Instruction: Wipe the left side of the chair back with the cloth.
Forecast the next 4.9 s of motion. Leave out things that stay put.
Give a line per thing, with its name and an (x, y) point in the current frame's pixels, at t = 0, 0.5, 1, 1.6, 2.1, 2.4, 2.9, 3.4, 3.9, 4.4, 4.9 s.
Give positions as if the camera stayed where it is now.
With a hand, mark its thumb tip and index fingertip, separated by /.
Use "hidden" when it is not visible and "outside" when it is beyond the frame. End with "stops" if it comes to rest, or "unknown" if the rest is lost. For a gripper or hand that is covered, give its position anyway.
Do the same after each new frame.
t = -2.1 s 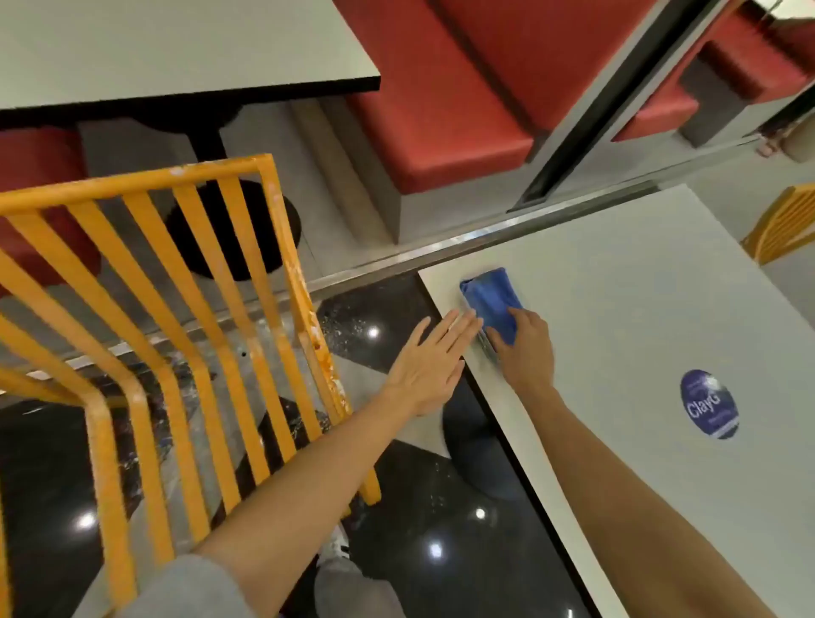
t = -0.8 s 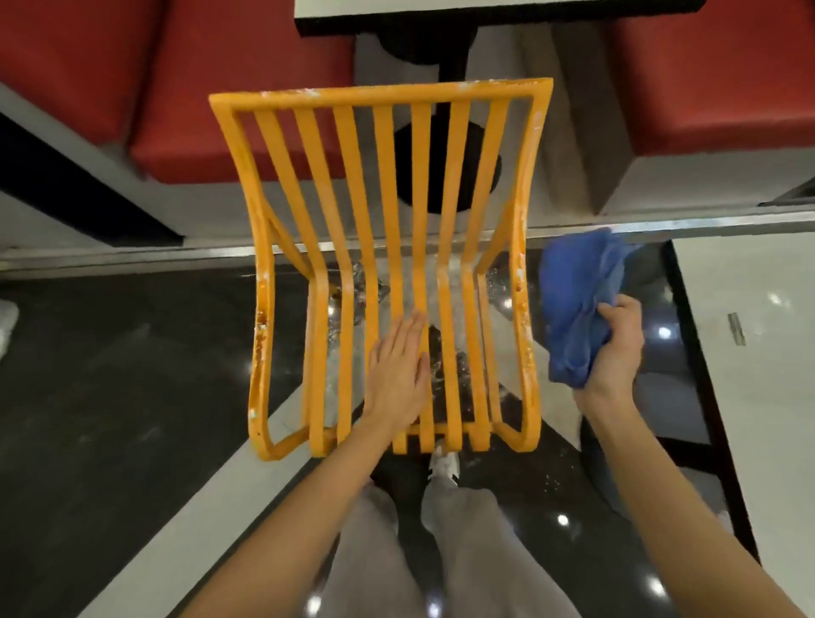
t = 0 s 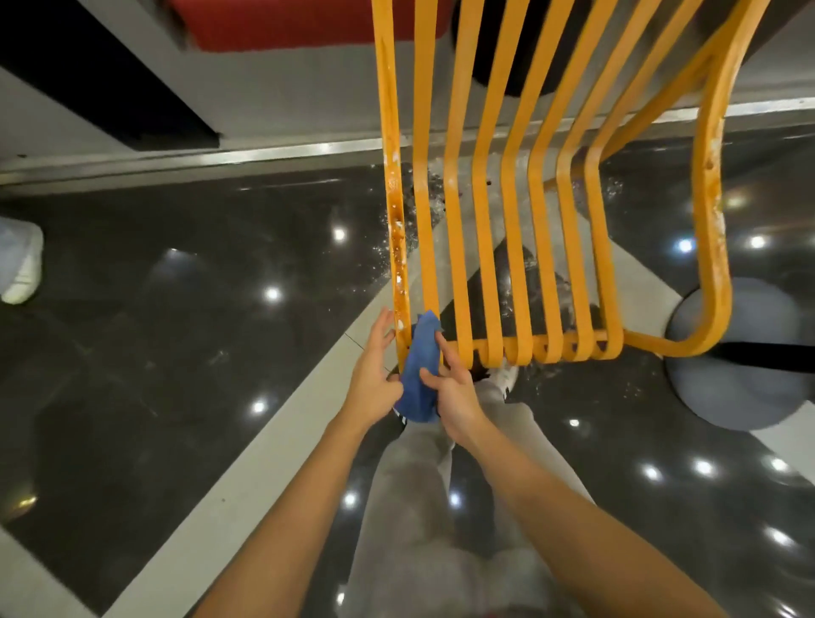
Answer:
blue cleaning cloth: (420, 366) (407, 302) (407, 343) (408, 318) (424, 312) (436, 320) (429, 299) (431, 298) (436, 265) (420, 206) (419, 201)
left hand: (399, 379)/(385, 313) (408, 374)/(383, 313) (400, 368)/(383, 311) (410, 363)/(389, 313) (422, 369)/(411, 310) (425, 350)/(425, 299) (435, 339)/(430, 324) (432, 335)/(433, 324) (438, 328)/(418, 290) (437, 329)/(423, 294) (435, 337)/(423, 297)
right hand: (421, 375)/(434, 339) (402, 308)/(423, 278) (398, 346)/(415, 316) (405, 298)/(409, 292) (422, 290)/(421, 285) (434, 305)/(435, 299) (428, 285)/(438, 283) (428, 282)/(436, 291) (435, 245)/(442, 245) (420, 203)/(413, 192) (420, 207)/(411, 194)

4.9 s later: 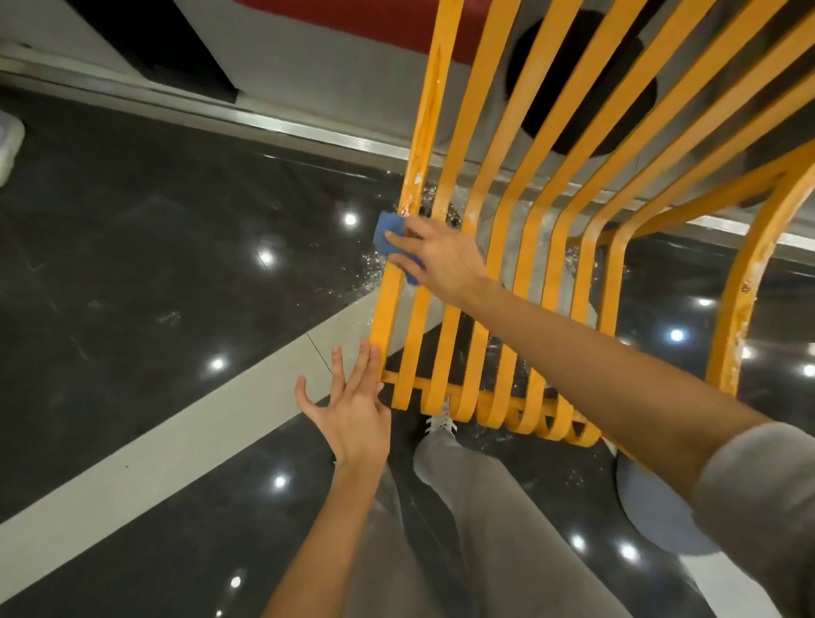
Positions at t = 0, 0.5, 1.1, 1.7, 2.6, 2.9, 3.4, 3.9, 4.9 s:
blue cleaning cloth: (397, 242) (411, 267) (401, 230) (399, 247) (389, 258) (382, 285) (383, 275) (378, 301) (389, 262)
left hand: (371, 392)/(371, 346) (372, 387)/(373, 347) (373, 388)/(371, 347) (372, 386)/(367, 345) (370, 386)/(368, 346) (372, 386)/(369, 346) (375, 383)/(368, 354) (376, 390)/(363, 377) (388, 379)/(372, 364)
right hand: (395, 250)/(393, 232) (405, 270)/(393, 250) (393, 244)/(383, 218) (381, 277)/(390, 241) (366, 270)/(366, 234) (378, 315)/(362, 285) (377, 300)/(365, 276) (368, 330)/(358, 302) (388, 292)/(373, 261)

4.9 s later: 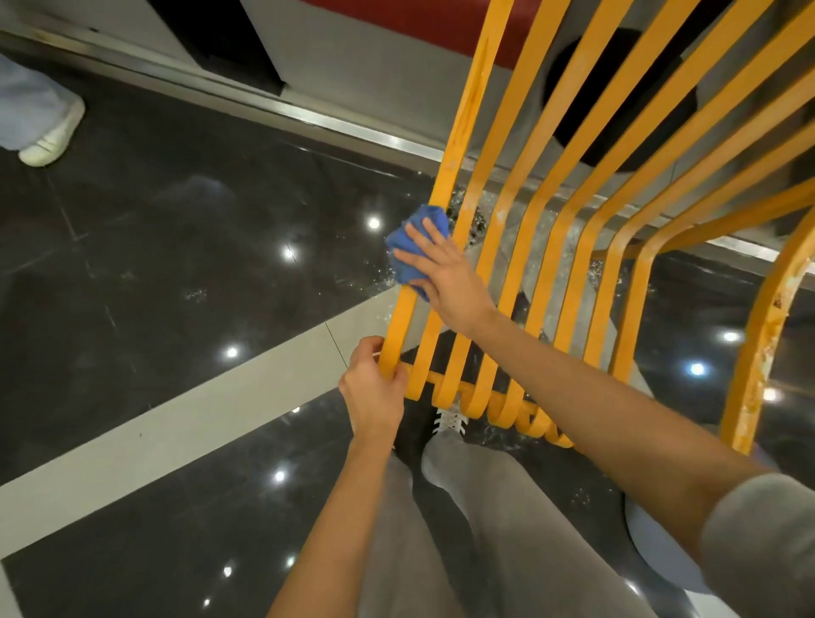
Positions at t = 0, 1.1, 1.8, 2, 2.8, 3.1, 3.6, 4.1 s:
blue cleaning cloth: (418, 246) (464, 94) (456, 151) (451, 135) outside outside (454, 106) (464, 118)
left hand: (405, 361)/(392, 344) (430, 264)/(424, 216) (431, 264)/(423, 217) (432, 264)/(424, 217) (432, 271)/(424, 220) (432, 272)/(423, 218) (431, 259)/(422, 216) (425, 257)/(421, 219)
right hand: (414, 275)/(401, 244) (462, 140)/(451, 96) (456, 184)/(446, 144) (439, 180)/(432, 138) outside outside (448, 144)/(430, 117) (451, 133)/(484, 87)

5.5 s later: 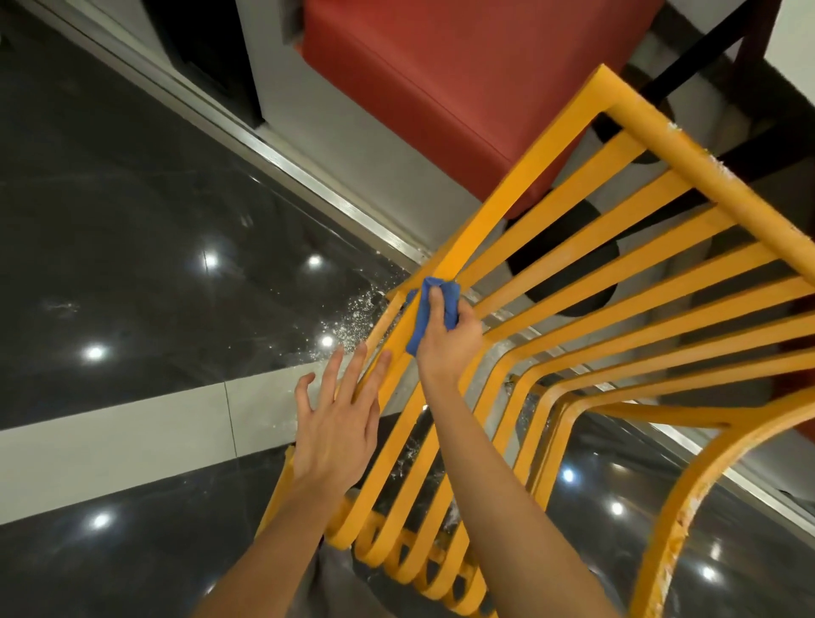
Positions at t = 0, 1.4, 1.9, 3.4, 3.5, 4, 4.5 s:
blue cleaning cloth: (434, 312) (433, 312) (439, 345) (441, 262) (410, 307) (421, 285) (450, 238)
left hand: (370, 398)/(376, 355) (372, 395)/(376, 353) (373, 395)/(376, 351) (375, 395)/(377, 350) (372, 393)/(376, 350) (386, 394)/(377, 347) (380, 395)/(377, 348)
right hand: (437, 290)/(431, 315) (427, 287)/(437, 309) (423, 323)/(447, 327) (424, 274)/(425, 251) (399, 324)/(395, 303) (413, 297)/(410, 281) (438, 250)/(438, 235)

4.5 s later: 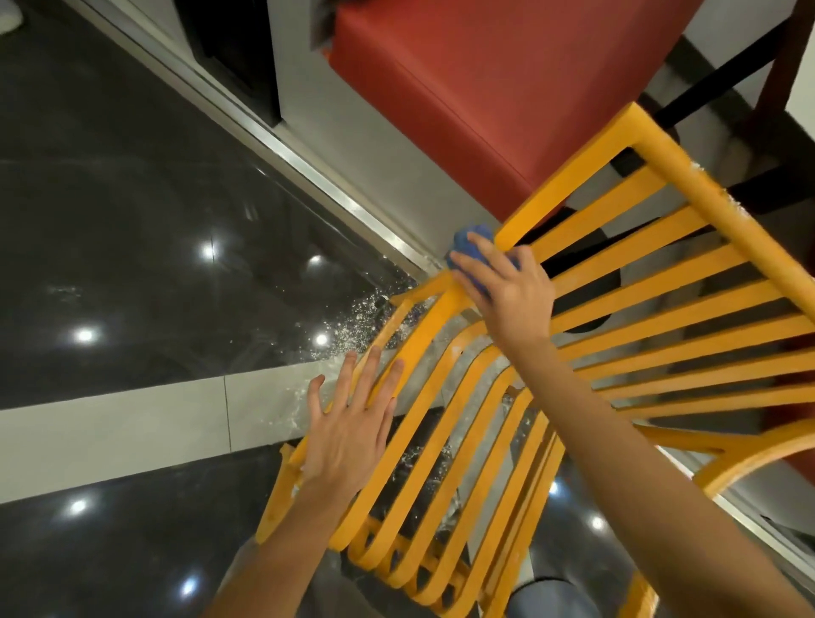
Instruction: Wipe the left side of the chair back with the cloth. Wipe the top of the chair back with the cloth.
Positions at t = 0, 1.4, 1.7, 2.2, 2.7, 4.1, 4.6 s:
blue cleaning cloth: (471, 254) (416, 341) (400, 387) (429, 318) (634, 122) (667, 129) (679, 150)
left hand: (391, 403)/(391, 357) (346, 462)/(338, 426) (333, 481)/(322, 448) (334, 483)/(325, 454) (422, 369)/(431, 309) (611, 150)/(615, 96) (603, 159)/(615, 93)
right hand: (458, 265)/(459, 250) (405, 352)/(403, 334) (385, 409)/(379, 388) (420, 338)/(415, 320) (613, 142)/(610, 124) (667, 102)/(665, 94) (678, 147)/(692, 122)

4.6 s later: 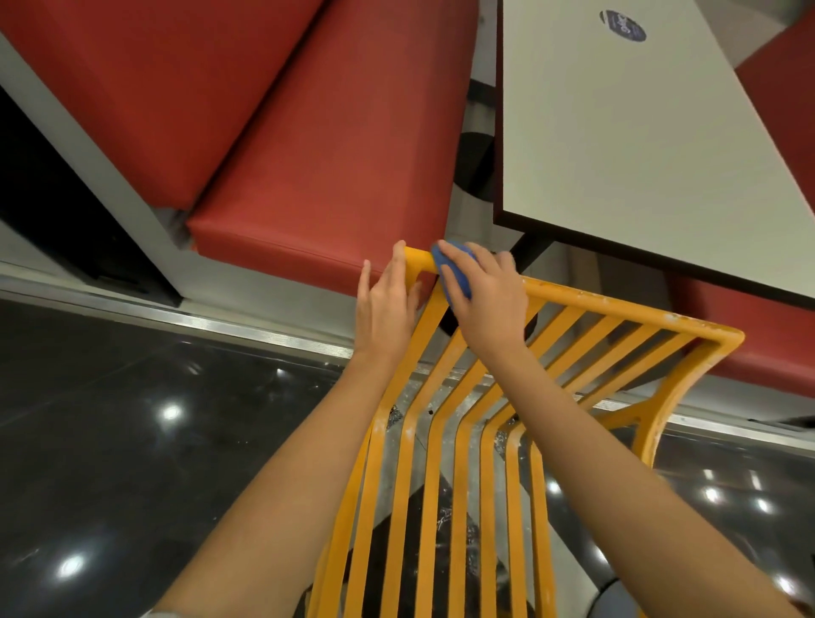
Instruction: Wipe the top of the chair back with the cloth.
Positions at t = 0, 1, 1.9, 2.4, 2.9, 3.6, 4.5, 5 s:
blue cleaning cloth: (452, 265) (452, 271) (487, 279) (484, 270) (488, 273) (468, 277) (546, 290) (535, 285)
left hand: (412, 283)/(395, 242) (415, 275)/(421, 235) (405, 289)/(434, 241) (405, 291)/(433, 241) (407, 292)/(435, 242) (437, 271)/(442, 252) (445, 276)/(475, 256) (448, 276)/(477, 256)
right hand: (449, 266)/(451, 243) (440, 283)/(453, 241) (486, 265)/(486, 250) (469, 275)/(474, 243) (477, 279)/(476, 249) (464, 277)/(459, 250) (546, 309)/(543, 278) (546, 297)/(546, 267)

